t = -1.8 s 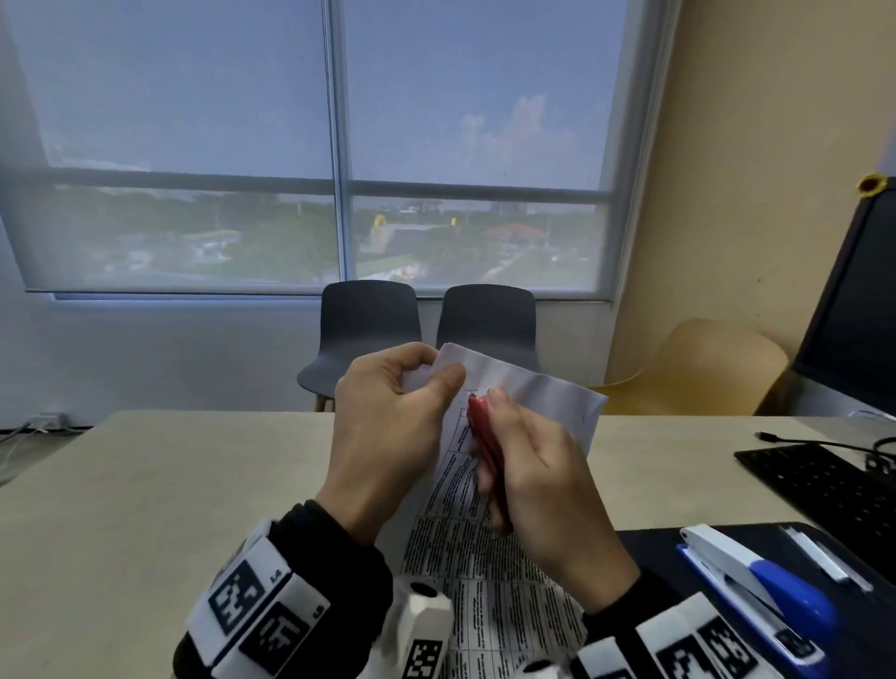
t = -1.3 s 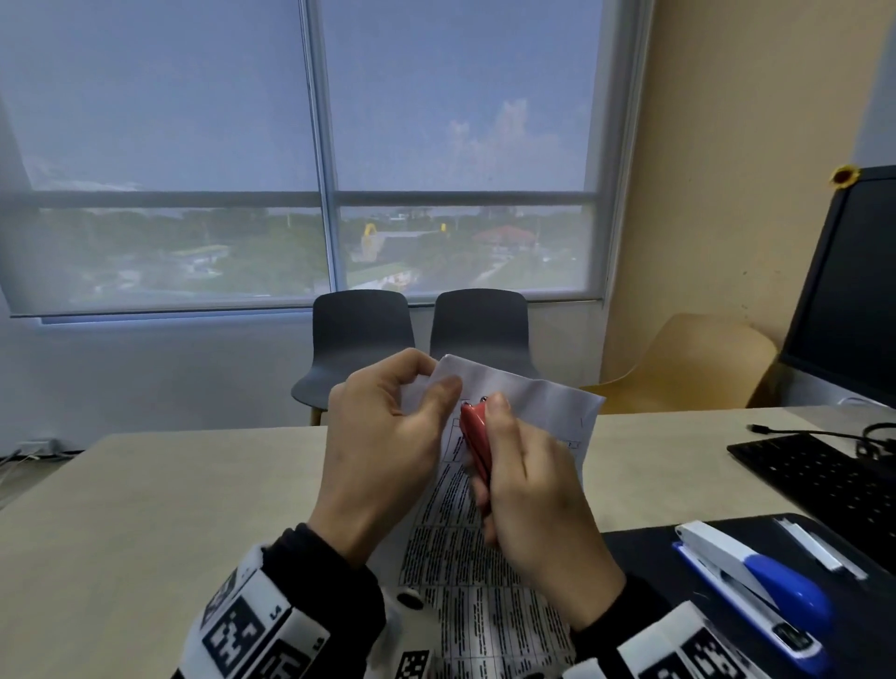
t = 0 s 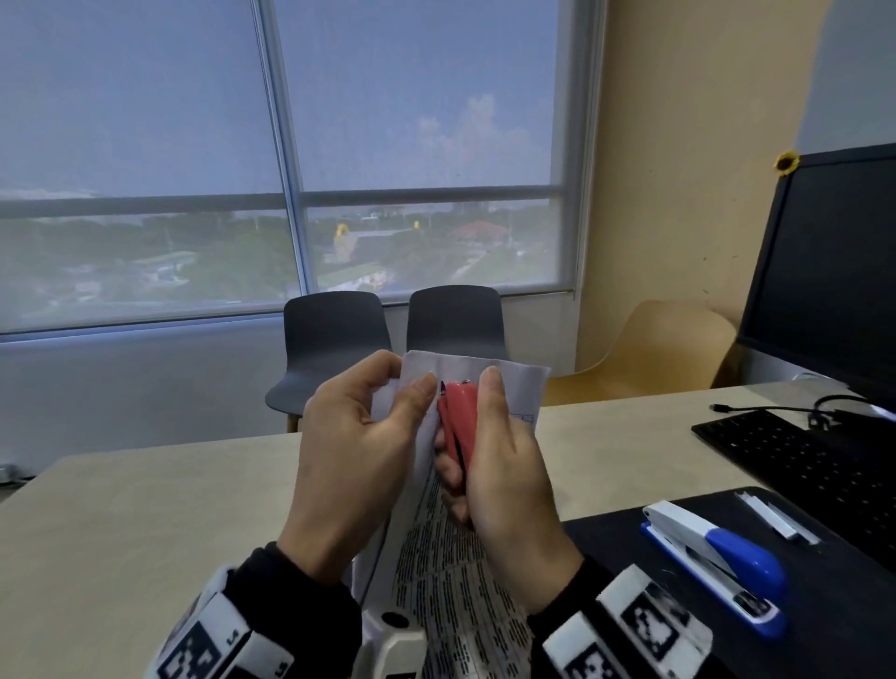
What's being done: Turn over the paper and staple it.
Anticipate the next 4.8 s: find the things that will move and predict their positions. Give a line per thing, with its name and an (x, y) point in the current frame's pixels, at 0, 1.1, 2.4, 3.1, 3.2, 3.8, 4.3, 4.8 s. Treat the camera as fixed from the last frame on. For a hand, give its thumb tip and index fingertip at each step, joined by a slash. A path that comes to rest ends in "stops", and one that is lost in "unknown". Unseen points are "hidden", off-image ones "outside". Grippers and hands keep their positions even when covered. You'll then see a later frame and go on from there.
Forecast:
stack of printed paper: (445, 553) (458, 569) (432, 536) (439, 570) (438, 572) (439, 577) (454, 570) (450, 586)
small red stapler: (459, 423) (505, 447) (464, 581) outside stops
left hand: (435, 370)/(432, 399) (469, 400)/(462, 436) (401, 396)/(403, 395) (403, 400)/(393, 415) (402, 400)/(394, 414) (415, 426)/(426, 430) (418, 406)/(428, 428) (426, 411)/(433, 442)
right hand: (487, 367)/(433, 451) (479, 393)/(456, 454) (441, 590)/(465, 571) (406, 432)/(416, 464) (409, 434)/(419, 459) (407, 446)/(419, 459) (425, 428)/(436, 439) (430, 437)/(438, 444)

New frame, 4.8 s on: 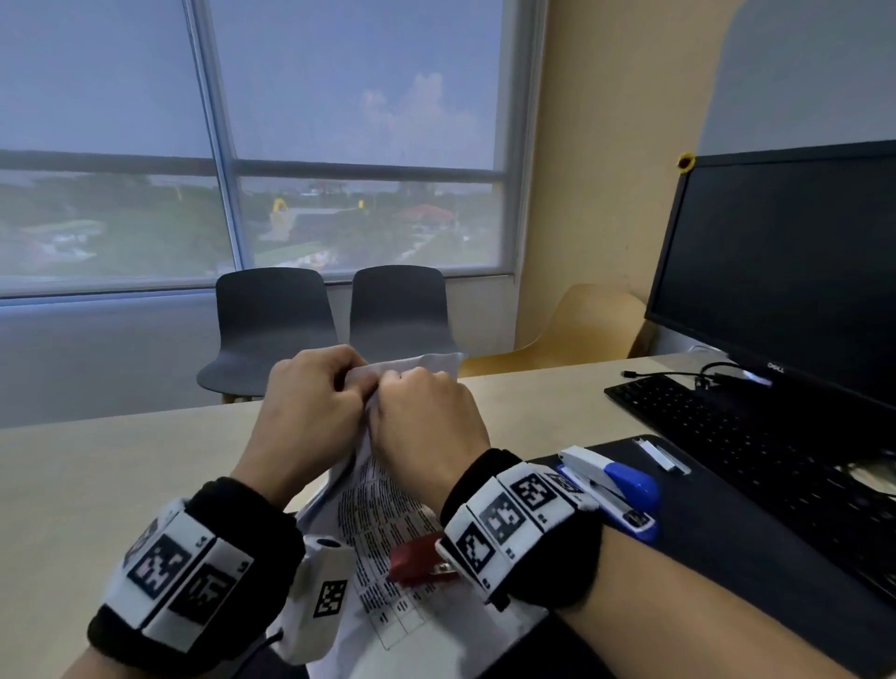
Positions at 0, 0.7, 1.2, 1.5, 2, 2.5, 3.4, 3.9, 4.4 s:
stack of printed paper: (388, 515) (394, 520) (397, 516) (401, 516) (411, 516) (406, 517) (414, 513) (405, 506) (400, 513)
left hand: (367, 366)/(374, 393) (358, 366)/(372, 374) (382, 371)/(372, 398) (405, 383)/(406, 399) (381, 386)/(392, 372) (390, 385)/(391, 387) (390, 352)/(380, 373) (392, 355)/(382, 381) (378, 370)/(337, 413)
right hand: (370, 387)/(378, 396) (382, 405)/(388, 406) (383, 389)/(398, 414) (416, 390)/(410, 417) (408, 403)/(420, 406) (416, 373)/(412, 409) (402, 380)/(389, 397) (385, 385)/(397, 408) (385, 408)/(389, 407)

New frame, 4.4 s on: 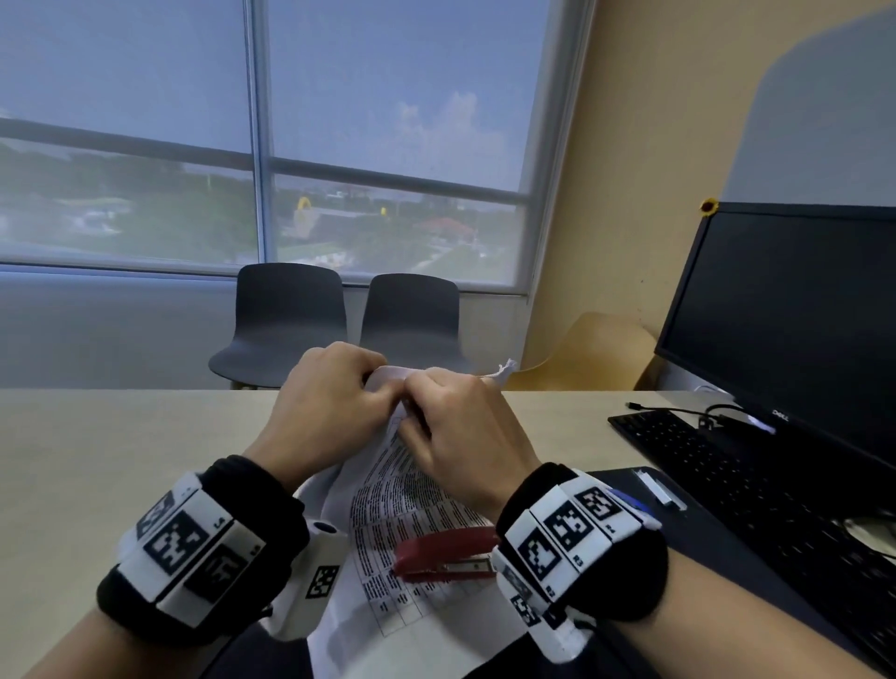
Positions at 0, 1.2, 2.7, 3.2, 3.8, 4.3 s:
left hand: (400, 372)/(358, 408) (340, 332)/(327, 358) (392, 383)/(406, 379) (373, 384)/(383, 402) (359, 357)/(369, 380) (393, 361)/(416, 367)
right hand: (402, 409)/(406, 409) (480, 397)/(496, 433) (405, 378)/(416, 374) (424, 396)/(425, 381) (463, 392)/(453, 420) (407, 385)/(413, 407)

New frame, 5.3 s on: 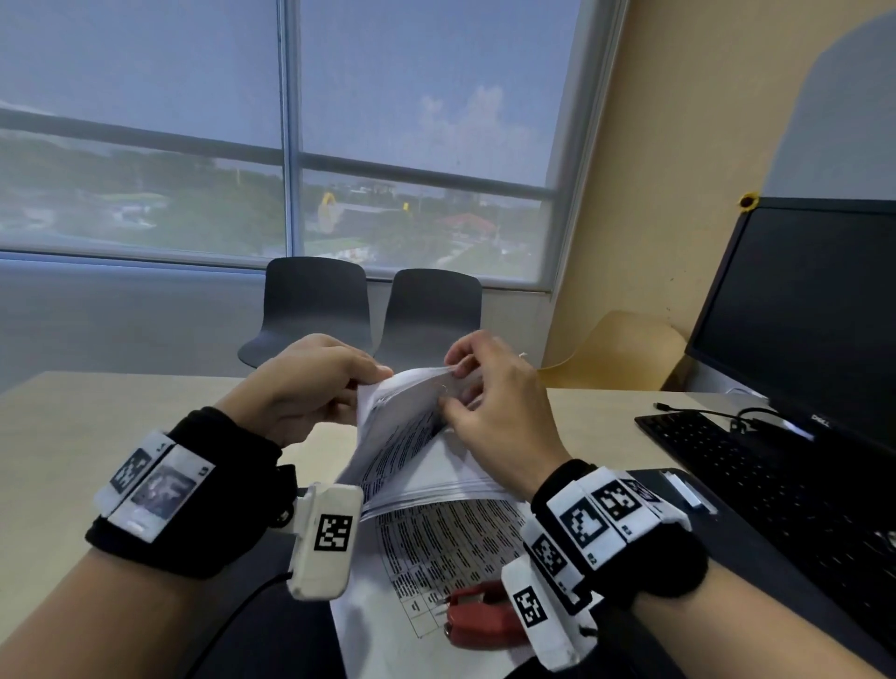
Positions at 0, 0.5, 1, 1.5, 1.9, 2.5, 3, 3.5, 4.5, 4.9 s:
left hand: (385, 379)/(390, 394) (387, 361)/(385, 384) (402, 346)/(403, 343) (419, 371)/(411, 387) (405, 366)/(371, 399) (432, 385)/(408, 398) (415, 386)/(400, 403) (386, 346)/(373, 371) (405, 383)/(394, 398) (436, 392)/(422, 410)
right hand: (443, 395)/(447, 369) (450, 380)/(442, 377) (442, 399)/(441, 394) (435, 398)/(448, 389) (432, 402)/(437, 396) (438, 401)/(446, 397) (441, 410)/(444, 405) (435, 419)/(446, 415) (418, 408)/(421, 412) (423, 399)/(428, 409)

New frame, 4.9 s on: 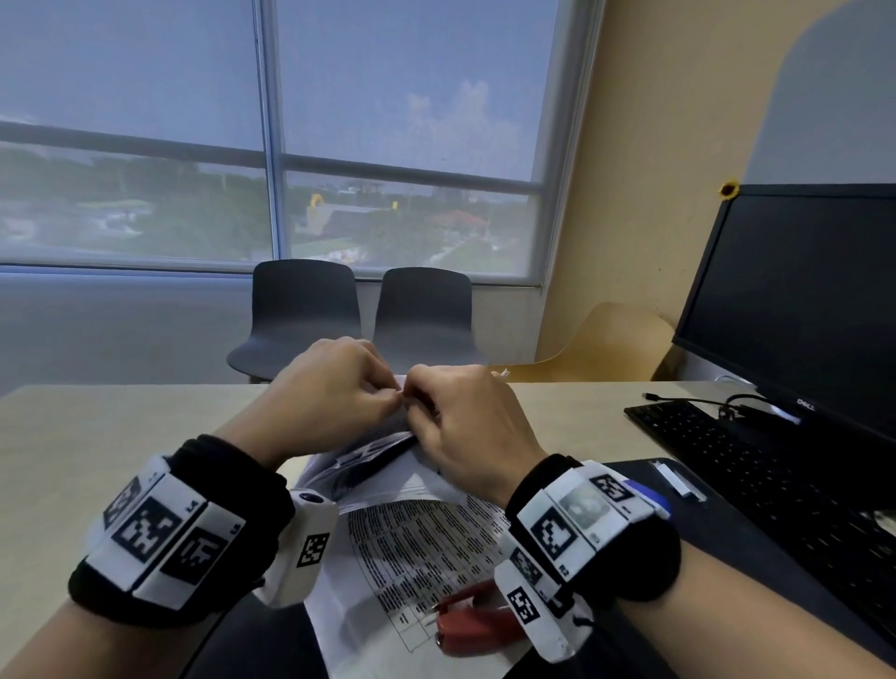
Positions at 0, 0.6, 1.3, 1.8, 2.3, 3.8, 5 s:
stack of printed paper: (409, 521) (410, 520) (414, 516) (411, 515) (424, 522) (403, 498) (405, 512)
small red stapler: (480, 623) (480, 623) (480, 623) (480, 623) (480, 623) (480, 623) (441, 427)
left hand: (415, 391)/(404, 410) (408, 390)/(414, 400) (402, 378)/(413, 382) (410, 387)/(425, 398) (382, 393)/(402, 396) (394, 358)/(379, 336) (382, 354)/(383, 369)
right hand: (404, 398)/(410, 408) (398, 389)/(415, 398) (414, 392)/(423, 383) (417, 406)/(425, 410) (525, 372)/(524, 387) (439, 353)/(435, 354) (433, 400)/(419, 415)

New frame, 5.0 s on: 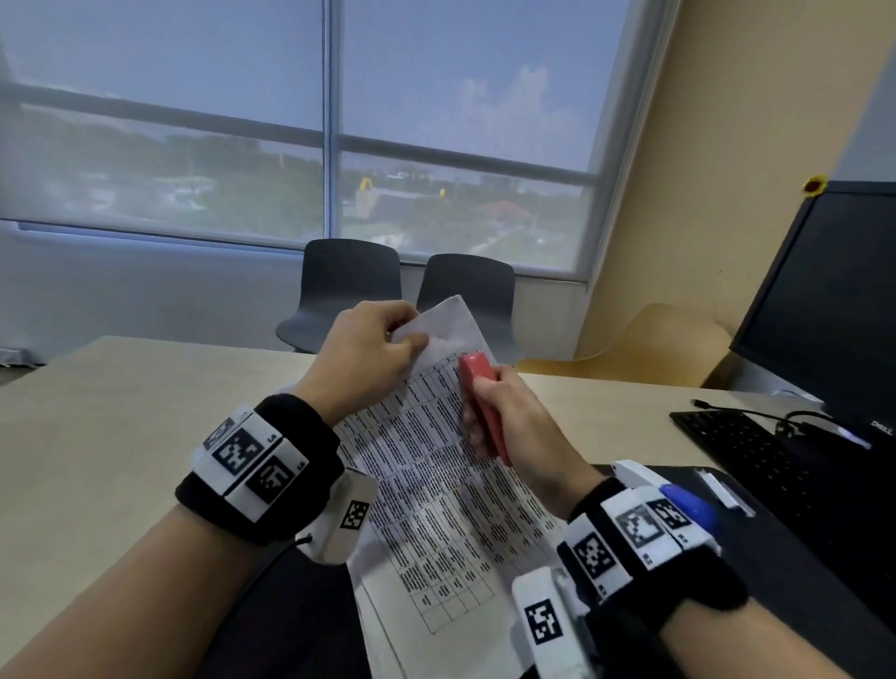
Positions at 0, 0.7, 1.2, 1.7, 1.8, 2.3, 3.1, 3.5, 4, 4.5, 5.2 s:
stack of printed paper: (441, 483) (416, 450) (419, 447) (435, 439) (434, 437) (441, 460) (426, 464) (431, 460) (429, 455) (451, 470) (445, 454)
small red stapler: (484, 403) (443, 358) (454, 349) (462, 349) (465, 350) (473, 350) (460, 360) (459, 351) (469, 343) (494, 312) (466, 348)
left hand: (430, 328)/(430, 343) (432, 302)/(424, 331) (438, 304)/(428, 333) (451, 305)/(439, 336) (453, 303)/(440, 335) (453, 314)/(437, 344) (437, 289)/(430, 328) (435, 291)/(421, 331) (440, 292)/(427, 329) (453, 305)/(442, 346) (434, 287)/(429, 327)
right hand: (478, 377)/(461, 391) (452, 331)/(431, 372) (468, 326)/(435, 375) (478, 320)/(431, 353) (480, 322)/(442, 338) (504, 300)/(471, 367) (458, 327)/(435, 342) (481, 317)/(440, 345) (473, 306)/(445, 373) (470, 297)/(493, 327) (471, 312)/(470, 375)

